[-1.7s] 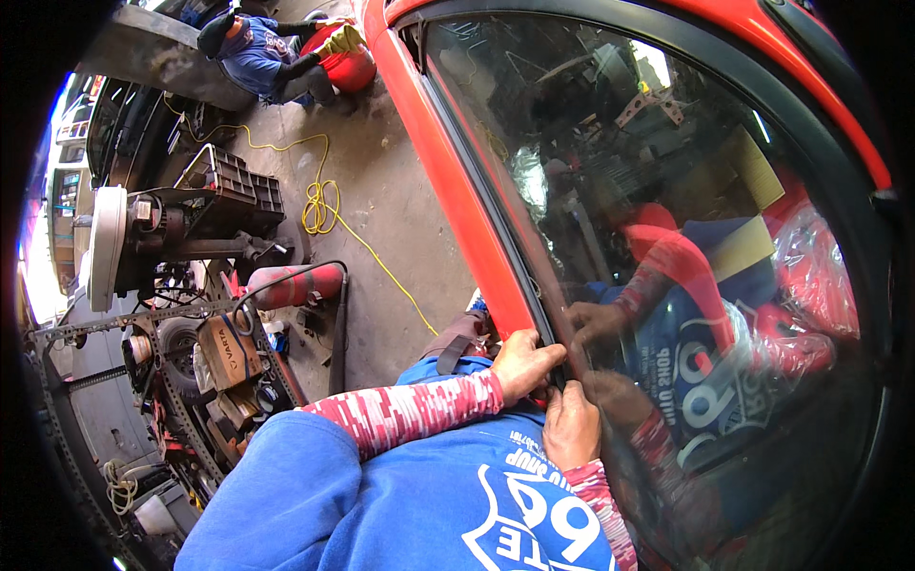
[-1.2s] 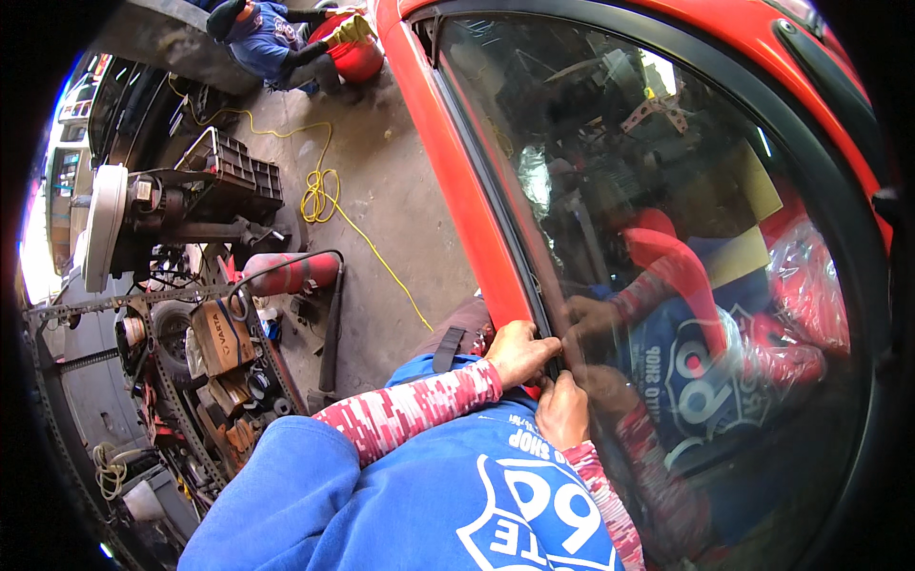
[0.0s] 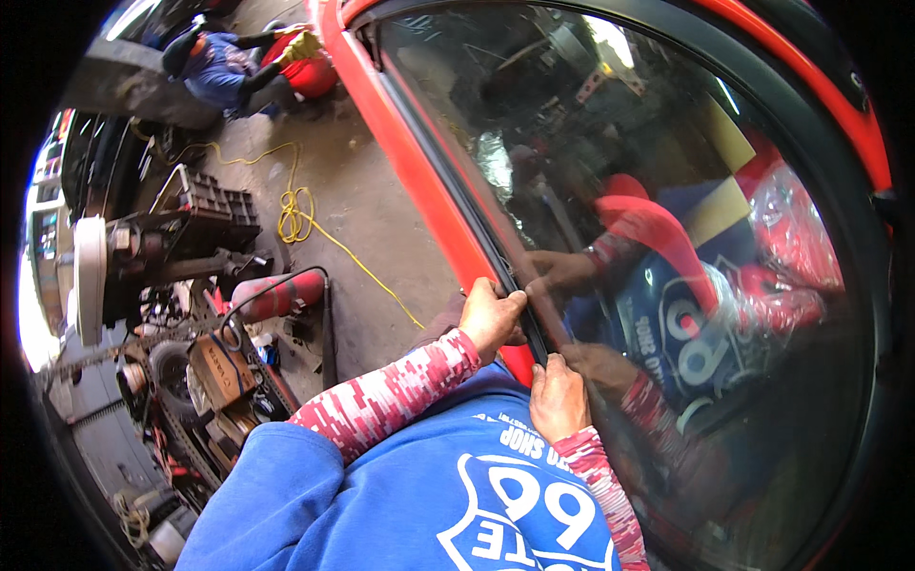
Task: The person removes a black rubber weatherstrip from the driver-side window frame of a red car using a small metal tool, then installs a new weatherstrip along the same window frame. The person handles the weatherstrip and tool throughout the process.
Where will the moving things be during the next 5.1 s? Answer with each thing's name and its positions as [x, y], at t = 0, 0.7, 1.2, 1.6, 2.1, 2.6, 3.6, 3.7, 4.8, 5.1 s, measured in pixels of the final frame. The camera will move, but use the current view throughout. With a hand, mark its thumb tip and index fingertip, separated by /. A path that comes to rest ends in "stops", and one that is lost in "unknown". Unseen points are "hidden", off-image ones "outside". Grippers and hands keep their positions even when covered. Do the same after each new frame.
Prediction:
long black rubber weatherstrip: [526, 317] [520, 317] [512, 290] [509, 287] [505, 285] [504, 279] [479, 272] [480, 267] [466, 231] [465, 234]
left hand: [523, 289]/[507, 296] [517, 297]/[512, 295] [526, 292]/[518, 297] [525, 298]/[522, 298] [519, 298]/[520, 295] [527, 292]/[529, 300] [442, 185]/[453, 201] [443, 183]/[453, 199] [391, 90]/[383, 84] [391, 90]/[386, 84]
right hand: [537, 365]/[546, 368] [522, 345]/[531, 356] [515, 334]/[528, 348] [520, 343]/[531, 354] [521, 347]/[531, 355] [521, 349]/[534, 355] [506, 360]/[519, 361] [506, 359]/[519, 359] [512, 351]/[528, 343] [500, 353]/[515, 343]

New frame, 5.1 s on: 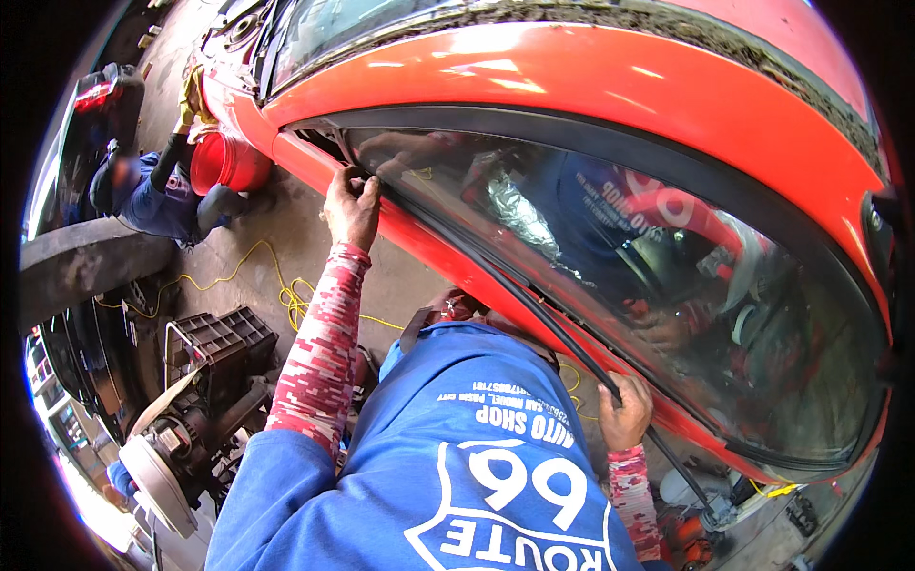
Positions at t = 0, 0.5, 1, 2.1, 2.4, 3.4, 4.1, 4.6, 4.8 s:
long black rubber weatherstrip: [538, 310] [549, 326] [568, 335] [620, 361] [662, 395] [631, 384] [569, 314] [551, 323] [549, 324]
orange-handled metal pry tool: hidden hidden hidden hidden hidden hidden [399, 368] [465, 290] [469, 273]
left hand: [372, 181]/[361, 174] [367, 180]/[355, 174] [368, 203]/[355, 192] unknown
right hand: [604, 388]/[612, 375] [602, 387]/[608, 372] [617, 387]/[626, 372] [618, 377]/[636, 367] [636, 405]/[662, 398] [631, 400]/[641, 381] [571, 333]/[590, 316] [561, 347]/[571, 335] [562, 347]/[571, 333]

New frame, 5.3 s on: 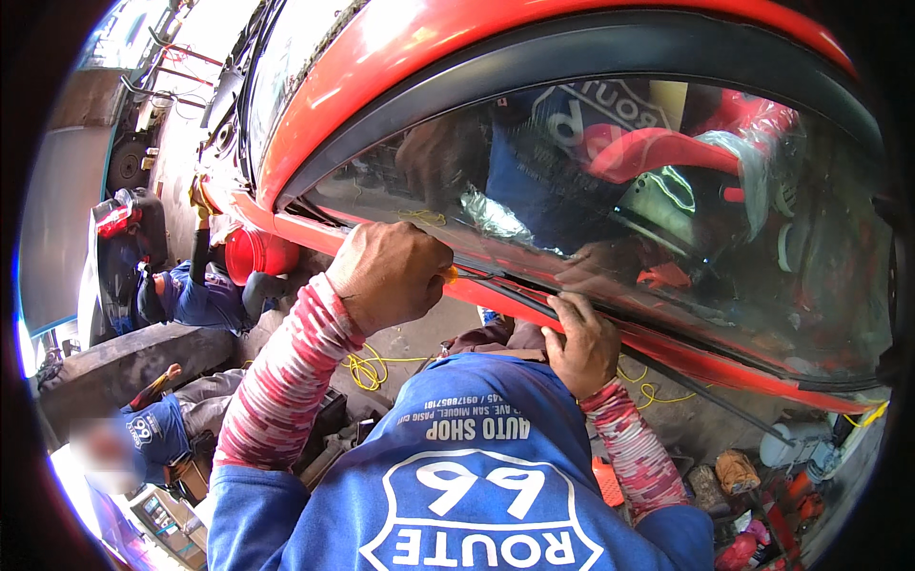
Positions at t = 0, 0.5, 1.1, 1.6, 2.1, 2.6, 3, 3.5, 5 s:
long black rubber weatherstrip: [540, 307] [508, 295] [500, 295] [503, 301] [504, 303] [507, 300] stops
orange-handled metal pry tool: [452, 273] [441, 270] [436, 287] [433, 312] [433, 312] [439, 313] [440, 313] [437, 310] hidden
left hand: [432, 279]/[434, 270] [417, 275]/[424, 267] [420, 309]/[417, 298] [419, 340]/[423, 316] [419, 340]/[425, 315] [425, 340]/[428, 317] [427, 340]/[428, 316] [420, 338]/[425, 315] [430, 261]/[427, 256]
right hand: [551, 331]/[556, 302] [515, 321]/[523, 273] [509, 311]/[517, 277] [511, 312]/[520, 271] [511, 311]/[523, 270] [504, 307]/[522, 273] [508, 295]/[523, 277] [519, 272]/[531, 280] [517, 270]/[527, 277]

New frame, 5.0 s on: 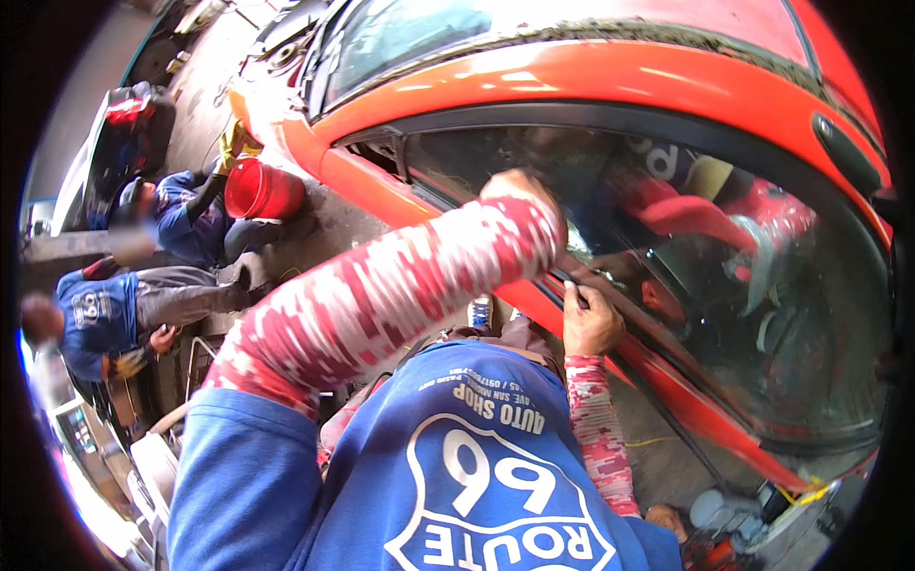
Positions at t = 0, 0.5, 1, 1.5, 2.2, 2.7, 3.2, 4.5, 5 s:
long black rubber weatherstrip: [555, 300] [551, 303] [554, 297] [558, 296] [556, 277] [568, 287] [526, 262] [501, 352] [498, 548]
orange-handled metal pry tool: hidden [477, 265] [454, 246] [443, 319] [405, 290] [374, 247] [384, 216] [372, 239] [451, 412]
left hand: [514, 248]/[508, 243] [465, 292]/[462, 280] [444, 248]/[420, 253] [442, 332]/[444, 333] [402, 304]/[405, 299] [372, 258]/[381, 251] [367, 231]/[380, 214] [359, 256]/[364, 246] [419, 459]/[470, 452]
right hand: [572, 282]/[578, 291] [572, 285]/[579, 291] [558, 311]/[572, 284] [559, 310]/[570, 284] [572, 297]/[575, 286] [571, 296]/[589, 289] [437, 216]/[441, 192] [559, 352]/[591, 370] outside

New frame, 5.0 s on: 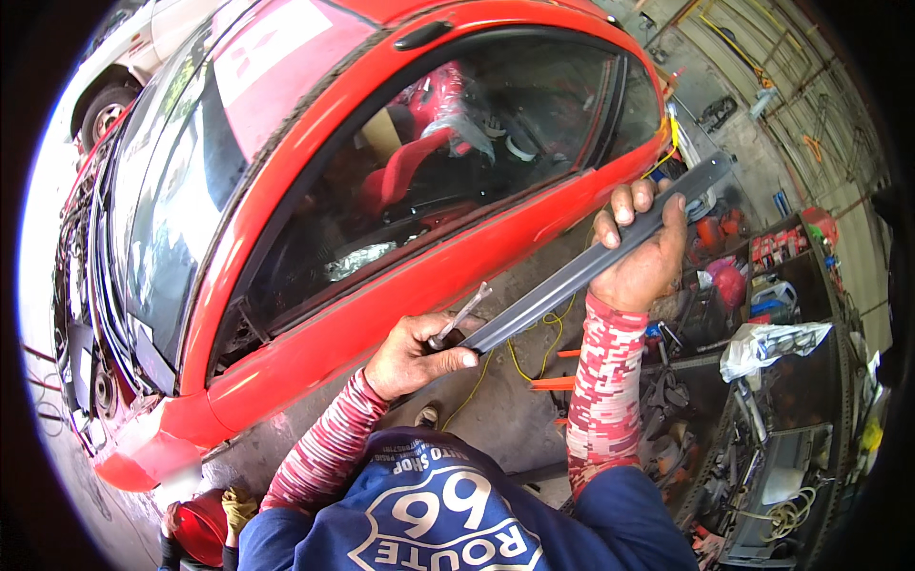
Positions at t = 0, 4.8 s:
long black rubber weatherstrip: [550, 293] [648, 105]
orange-handled metal pry tool: [448, 328] [648, 218]
left hand: [479, 363]/[485, 330] [658, 210]/[645, 214]
right hand: [686, 201]/[667, 180] outside

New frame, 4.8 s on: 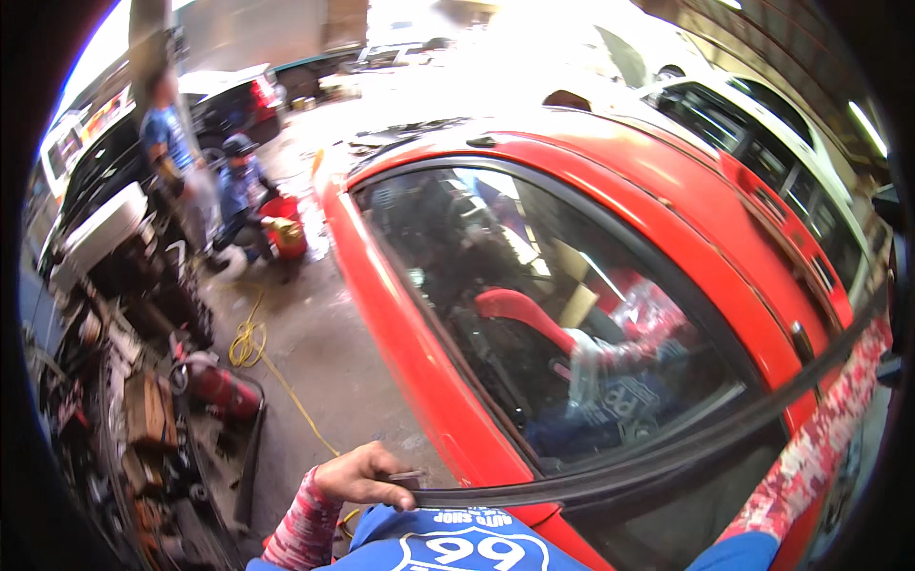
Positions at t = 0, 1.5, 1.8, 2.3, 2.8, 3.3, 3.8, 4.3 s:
long black rubber weatherstrip: [650, 460] [728, 128] [716, 136] [698, 154] hidden hidden hidden hidden
orange-handled metal pry tool: [393, 477] [620, 88] [623, 105] [708, 138] [803, 198] [787, 214] [755, 242] [350, 475]
brown-handled screwdriver with metal cap: hidden [804, 351] [804, 351] [804, 351] [804, 351] [798, 338] [738, 260] [367, 489]
left hand: [411, 507]/[415, 497] [677, 125]/[669, 113] [669, 133]/[663, 122] [681, 142]/[682, 137] [797, 202]/[787, 194] [797, 387]/[797, 370] [740, 274]/[735, 257] [362, 468]/[367, 475]

